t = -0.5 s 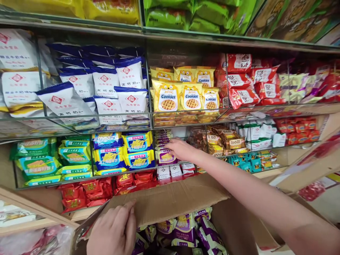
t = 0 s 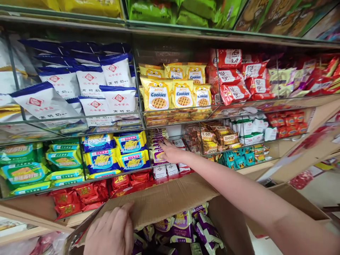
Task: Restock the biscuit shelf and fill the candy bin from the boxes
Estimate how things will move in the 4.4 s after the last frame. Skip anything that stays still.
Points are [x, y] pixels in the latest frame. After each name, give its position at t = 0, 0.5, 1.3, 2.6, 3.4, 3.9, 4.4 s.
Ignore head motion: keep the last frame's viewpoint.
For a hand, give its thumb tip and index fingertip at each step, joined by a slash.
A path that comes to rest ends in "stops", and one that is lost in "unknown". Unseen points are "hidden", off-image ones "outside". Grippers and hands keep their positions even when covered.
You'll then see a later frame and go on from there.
purple soda biscuit packet: hidden [184, 230] outside [178, 145] [161, 155] stops
purple soda biscuit packet: hidden hidden hidden [179, 224] [179, 224] [179, 224] [181, 238]
left hand: [129, 214]/[132, 206] outside [154, 252]/[155, 244] [122, 205]/[121, 202] [134, 207]/[132, 207] [157, 211]/[157, 205] [159, 242]/[158, 225]
right hand: [160, 156]/[159, 142] [174, 167]/[168, 168] [177, 247]/[176, 243] [182, 145]/[184, 140] [162, 158]/[162, 138] [187, 241]/[176, 219] outside/[179, 223]

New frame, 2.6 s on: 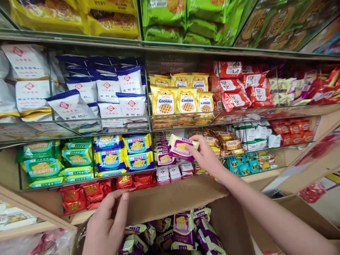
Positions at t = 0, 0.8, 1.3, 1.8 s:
purple soda biscuit packet: [182, 147] [165, 157] stops
purple soda biscuit packet: [183, 225] [183, 225] [183, 225] [183, 237]
left hand: [129, 200]/[128, 197] [139, 204]/[137, 204] [160, 211]/[160, 206] [161, 240]/[160, 225]
right hand: [186, 148]/[188, 143] [166, 160]/[167, 140] [189, 245]/[178, 222] outside/[181, 225]

